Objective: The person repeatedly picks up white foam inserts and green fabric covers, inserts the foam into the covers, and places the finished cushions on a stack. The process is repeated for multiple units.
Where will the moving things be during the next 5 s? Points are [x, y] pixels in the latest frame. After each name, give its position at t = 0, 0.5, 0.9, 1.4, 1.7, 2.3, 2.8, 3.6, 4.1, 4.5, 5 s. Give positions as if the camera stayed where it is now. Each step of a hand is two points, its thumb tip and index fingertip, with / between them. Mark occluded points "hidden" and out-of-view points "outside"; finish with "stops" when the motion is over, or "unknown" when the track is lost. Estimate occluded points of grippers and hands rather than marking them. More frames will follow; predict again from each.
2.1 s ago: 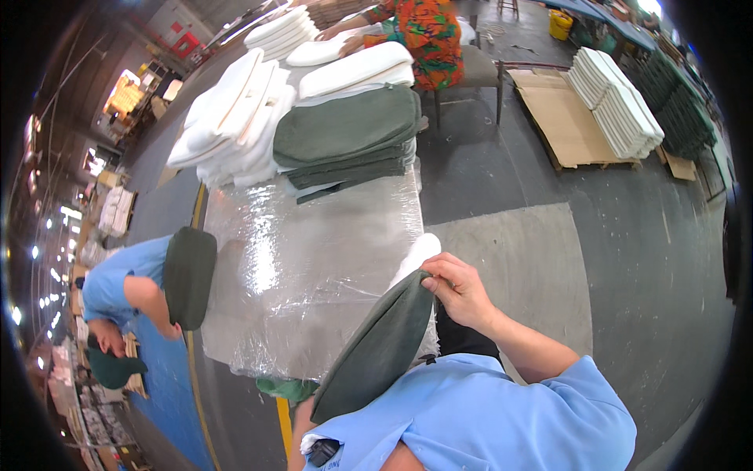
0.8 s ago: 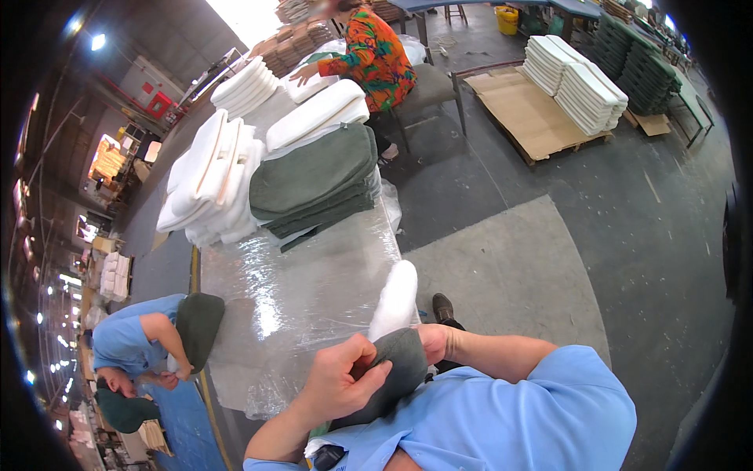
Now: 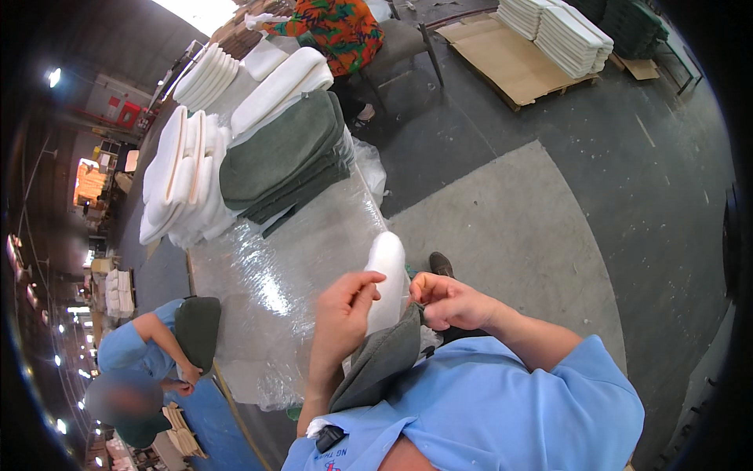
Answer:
green fabric cover: [382, 359] [385, 385] [394, 417] [388, 418] [391, 419] [371, 385] [358, 354] stops
left hand: [375, 298]/[386, 292] [396, 354]/[408, 331] [403, 387]/[399, 377] [374, 392]/[368, 389] [392, 387]/[403, 364] [327, 340]/[322, 337] [357, 285]/[358, 269] [391, 295]/[385, 291] [397, 301]/[381, 310] [404, 304]/[392, 297] [395, 305]/[379, 302]
right hand: [423, 317]/[418, 301] [440, 344]/[428, 333] [449, 355]/[437, 353] [446, 363]/[444, 366] [441, 364]/[437, 368] [424, 331]/[416, 334] [394, 295]/[384, 285] [409, 289]/[399, 276] [410, 295]/[406, 301] [407, 309]/[395, 310] [401, 299]/[405, 303]

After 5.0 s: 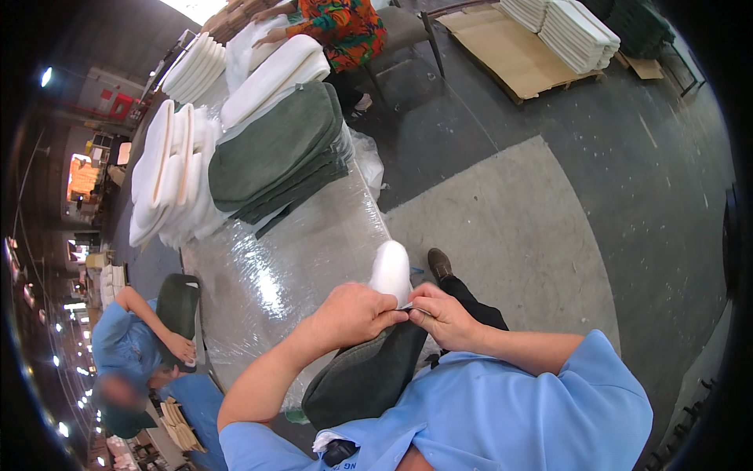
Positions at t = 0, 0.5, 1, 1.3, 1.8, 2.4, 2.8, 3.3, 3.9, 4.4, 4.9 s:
green fabric cover: [365, 374] [356, 348] [366, 314] [374, 312] [398, 330] [431, 332] [411, 341] [409, 336] [418, 330] [376, 357] [300, 320]
white foam insert: [391, 271] [389, 259] hidden hidden hidden hidden [408, 264] [403, 257] [413, 240] [365, 398] [233, 332]
left hand: [401, 322]/[383, 317] [396, 285]/[384, 277] [399, 243]/[392, 258] [403, 247]/[395, 264] [421, 254]/[411, 273] [435, 253]/[430, 256] [403, 275]/[400, 282] [385, 274]/[382, 278] [344, 332]/[349, 335] [408, 385]/[414, 379] [294, 343]/[293, 330]
right hand: [407, 315]/[411, 317] [399, 287]/[400, 286] [405, 248]/[398, 255] [407, 251]/[402, 263] [427, 255]/[418, 267] [428, 268]/[422, 269] [418, 243]/[399, 273] [408, 250]/[395, 267] [425, 234]/[419, 234] [394, 340]/[349, 338] [329, 330]/[315, 299]

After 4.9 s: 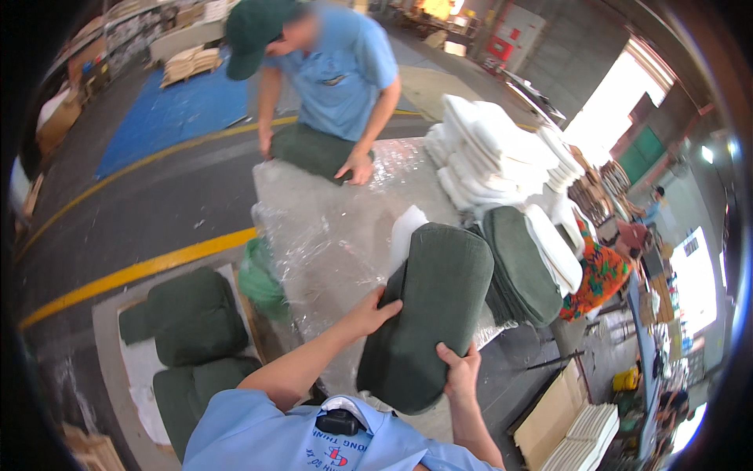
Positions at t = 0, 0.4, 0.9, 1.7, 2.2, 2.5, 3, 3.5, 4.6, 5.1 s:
green fabric cover: [428, 312] [388, 348] [375, 381] [393, 388] [391, 387] [367, 378] [370, 375] [367, 374] [395, 381] [403, 391]
white foam insert: [407, 233] [460, 313] [432, 364] [422, 362] [385, 345] [388, 347] [390, 343] [386, 342] [452, 359] [450, 367]
left hand: [400, 301]/[397, 291] [408, 325]/[405, 329] [412, 359]/[398, 360] [412, 373]/[415, 369] [426, 365]/[422, 362] [424, 388]/[418, 380] [422, 392]/[422, 384] [425, 388]/[424, 379] [417, 356]/[407, 360] [426, 365]/[421, 365]
right hand: [438, 347]/[452, 330] [385, 393]/[393, 376] [458, 386]/[453, 384] [445, 387]/[443, 389] [440, 380]/[438, 375] [432, 394]/[436, 390] [441, 389]/[432, 384] [437, 387]/[435, 384] [440, 387]/[431, 381] [453, 373]/[451, 372]

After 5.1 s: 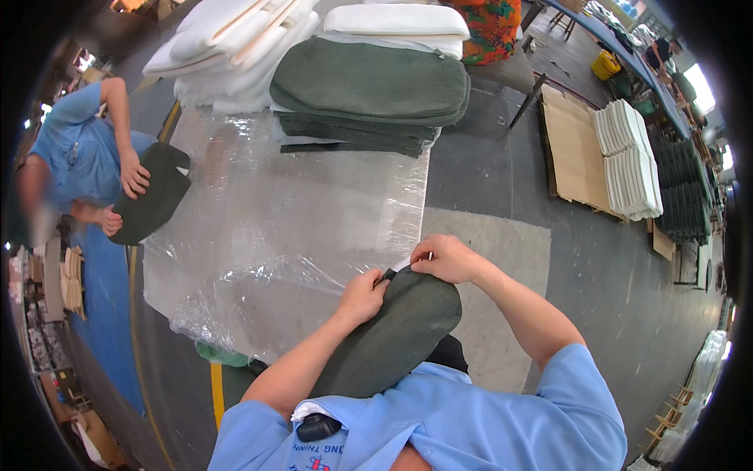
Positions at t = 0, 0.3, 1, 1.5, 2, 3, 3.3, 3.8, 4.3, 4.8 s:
green fabric cover: [388, 332] [396, 339] [402, 337] [397, 334] [397, 331] [420, 336] [422, 333] [420, 334] [384, 325] [392, 333]
white foam insert: [407, 261] [409, 271] hidden hidden [419, 264] [438, 267] [440, 271] [441, 276] [413, 271] [417, 278]
left hand: [386, 281]/[383, 282] [400, 285]/[393, 288] [403, 292]/[403, 286] [407, 268]/[403, 272] [406, 274]/[404, 272] [410, 284]/[404, 285] [412, 283]/[407, 281] [409, 283]/[409, 279] [393, 266]/[389, 273] [399, 272]/[395, 275]
right hand: [415, 268]/[414, 264] [428, 289]/[430, 288] [411, 277]/[407, 277] [406, 266]/[405, 260] [431, 277]/[412, 278] [460, 268]/[425, 273] [449, 283]/[418, 290] [437, 289]/[410, 298] [426, 275]/[398, 286] [401, 285]/[400, 287]

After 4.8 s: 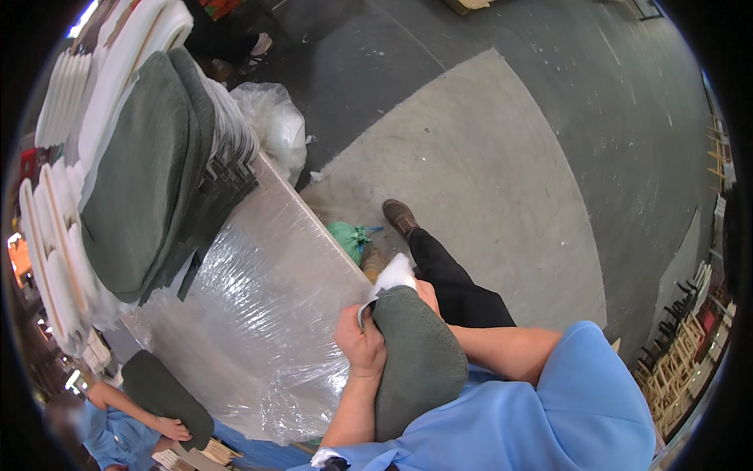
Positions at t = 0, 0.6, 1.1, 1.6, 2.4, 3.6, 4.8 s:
green fabric cover: [414, 356] [424, 357] [431, 366] [438, 372] [452, 345] [430, 358] [360, 368]
left hand: [367, 306]/[367, 309] [382, 314]/[377, 310] [391, 321]/[386, 316] [407, 318]/[401, 313] [435, 260]/[427, 278] [460, 269]/[454, 266] [351, 421]/[336, 396]
right hand: [388, 287]/[391, 282] [413, 259]/[407, 257] [408, 287]/[407, 285] [423, 288]/[426, 284] [443, 256]/[447, 264] [441, 266]/[435, 279] [426, 298]/[424, 255]

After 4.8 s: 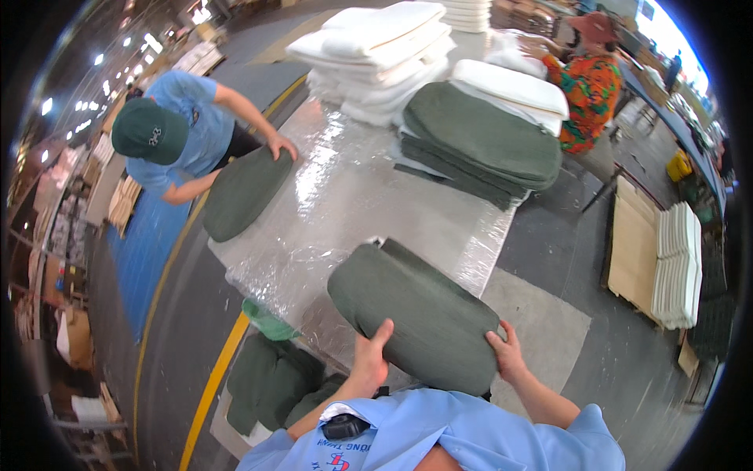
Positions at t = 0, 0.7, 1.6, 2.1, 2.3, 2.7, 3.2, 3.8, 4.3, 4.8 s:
green fabric cover: [414, 318] [415, 327] [421, 347] [421, 347] [420, 349] [422, 370] [433, 383] [443, 399] [449, 401] [441, 398]
left hand: [389, 324]/[380, 309] [405, 335]/[402, 281] [485, 345]/[478, 338] [470, 350]/[471, 340] [466, 352]/[467, 342] [480, 368]/[477, 365] [477, 359]/[467, 360] [493, 362]/[487, 362] [488, 357]/[481, 360] [471, 351]/[463, 352]
right hand: [487, 331]/[495, 322] [457, 329]/[455, 336] [464, 352]/[457, 351] [467, 352]/[459, 349] [468, 353]/[461, 350] [484, 369]/[469, 356] [482, 357]/[468, 357] [487, 356]/[472, 357] [467, 356]/[454, 361] [461, 349]/[453, 354]

